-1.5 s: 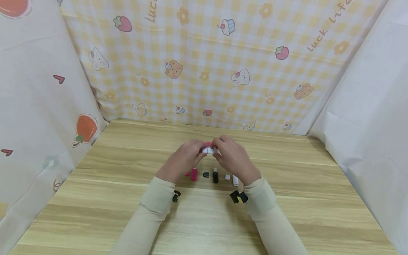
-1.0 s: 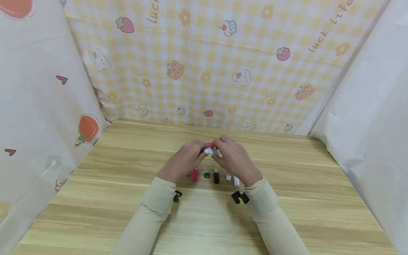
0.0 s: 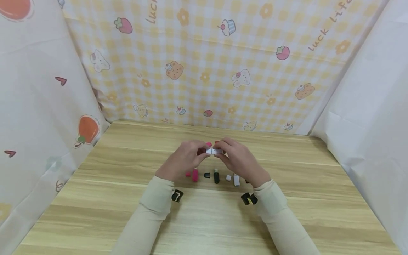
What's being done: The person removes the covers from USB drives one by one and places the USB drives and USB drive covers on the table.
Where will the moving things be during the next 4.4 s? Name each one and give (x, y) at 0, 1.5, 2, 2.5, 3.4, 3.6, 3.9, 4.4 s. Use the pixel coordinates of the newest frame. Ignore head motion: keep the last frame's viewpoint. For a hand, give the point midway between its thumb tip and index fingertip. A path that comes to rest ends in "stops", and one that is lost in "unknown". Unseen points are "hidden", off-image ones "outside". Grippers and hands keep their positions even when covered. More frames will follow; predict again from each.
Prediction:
white USB drive: (216, 151) (218, 151) (256, 141) (256, 146) (252, 163) (252, 164) (252, 164) (255, 169)
white USB cap: (208, 151) (210, 151) (176, 134) (184, 136) (192, 141) (192, 141) (193, 141) (198, 144)
left hand: (207, 156) (209, 154) (175, 137) (182, 139) (191, 144) (191, 144) (192, 145) (197, 147)
right hand: (213, 154) (214, 153) (253, 143) (255, 148) (251, 167) stops

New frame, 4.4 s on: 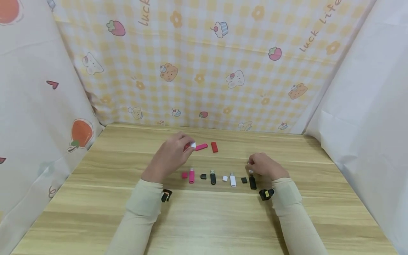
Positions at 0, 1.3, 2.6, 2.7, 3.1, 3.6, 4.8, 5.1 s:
white USB cap: (193, 145) hidden hidden (244, 165) stops
pink USB drive: (203, 146) (203, 146) (203, 146) (203, 146) (203, 146) (203, 146) (206, 146) (210, 141)
left hand: (192, 148) (238, 165) (244, 164) (241, 162) (225, 149) (200, 140) (196, 149) (202, 143)
right hand: (246, 169) (252, 161) stops

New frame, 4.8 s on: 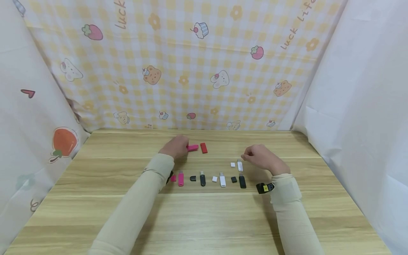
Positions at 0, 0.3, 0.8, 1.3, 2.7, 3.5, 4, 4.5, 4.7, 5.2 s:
pink USB drive: (193, 148) (198, 143) (207, 140) (216, 153) (211, 161) (211, 158) (224, 152) (248, 143) (245, 143) (225, 154)
pink USB cap: hidden hidden (200, 139) (209, 151) (203, 161) (204, 159) (196, 155) (175, 147) (177, 148) (182, 153)
left hand: (184, 151) (189, 145) (199, 142) (207, 152) (203, 163) (204, 162) (193, 157) (174, 149) (177, 151) (182, 155)
right hand: (242, 159) (240, 158) (233, 153) (220, 158) (207, 164) (210, 162) (225, 157) (245, 148) (242, 148) (223, 158)

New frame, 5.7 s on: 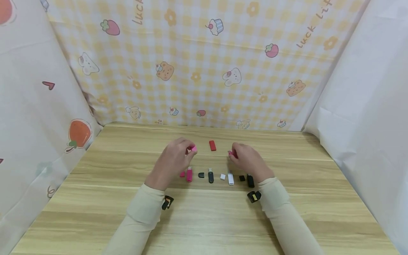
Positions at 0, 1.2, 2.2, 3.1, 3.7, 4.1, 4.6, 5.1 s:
pink USB drive: (232, 153) hidden (230, 163) stops
pink USB cap: (194, 149) (196, 151) (201, 152) (223, 156) hidden hidden hidden (224, 160)
left hand: (193, 152) (195, 154) (200, 155) (220, 159) (222, 159) (223, 161) (221, 161) (215, 156)
right hand: (230, 157) (226, 164) (234, 158) (239, 154) stops

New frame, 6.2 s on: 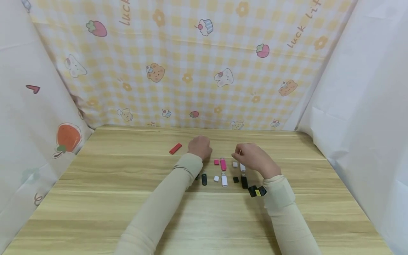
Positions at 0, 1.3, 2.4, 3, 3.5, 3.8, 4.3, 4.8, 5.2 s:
red USB drive: hidden (209, 150) (208, 158) (207, 158) (207, 157) (206, 157) (217, 153) (228, 149) (213, 151)
red USB cap: hidden hidden (201, 158) (199, 158) (199, 157) (199, 157) (186, 153) (167, 141) (176, 142)
left hand: (204, 150) (202, 153) (200, 162) (197, 161) (198, 161) (198, 161) (186, 157) (167, 143) (177, 144)
right hand: (232, 157) (225, 156) (206, 164) (200, 163) (202, 162) (202, 161) (214, 159) (223, 153) (211, 157)

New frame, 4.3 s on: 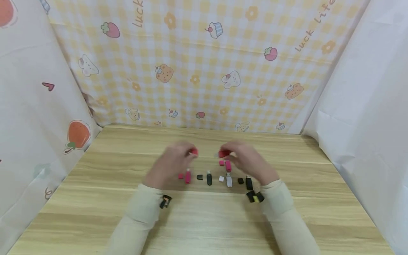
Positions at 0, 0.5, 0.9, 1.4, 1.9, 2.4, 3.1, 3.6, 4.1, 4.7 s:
red USB drive: (224, 154) (235, 149) (220, 151) (210, 153) (208, 157) hidden hidden (207, 165) stops
red USB cap: (194, 152) (176, 140) (184, 141) (193, 140) (194, 140) (194, 141) (194, 142) (197, 145) (199, 148) (200, 155)
left hand: (193, 156) (176, 142) (184, 144) (192, 141) (195, 142) (194, 143) (195, 143) (197, 147) (198, 150) (199, 157)
right hand: (221, 159) (229, 153) (217, 157) (209, 158) (207, 163) (206, 166) (207, 168) (206, 161) (218, 151) (224, 149)

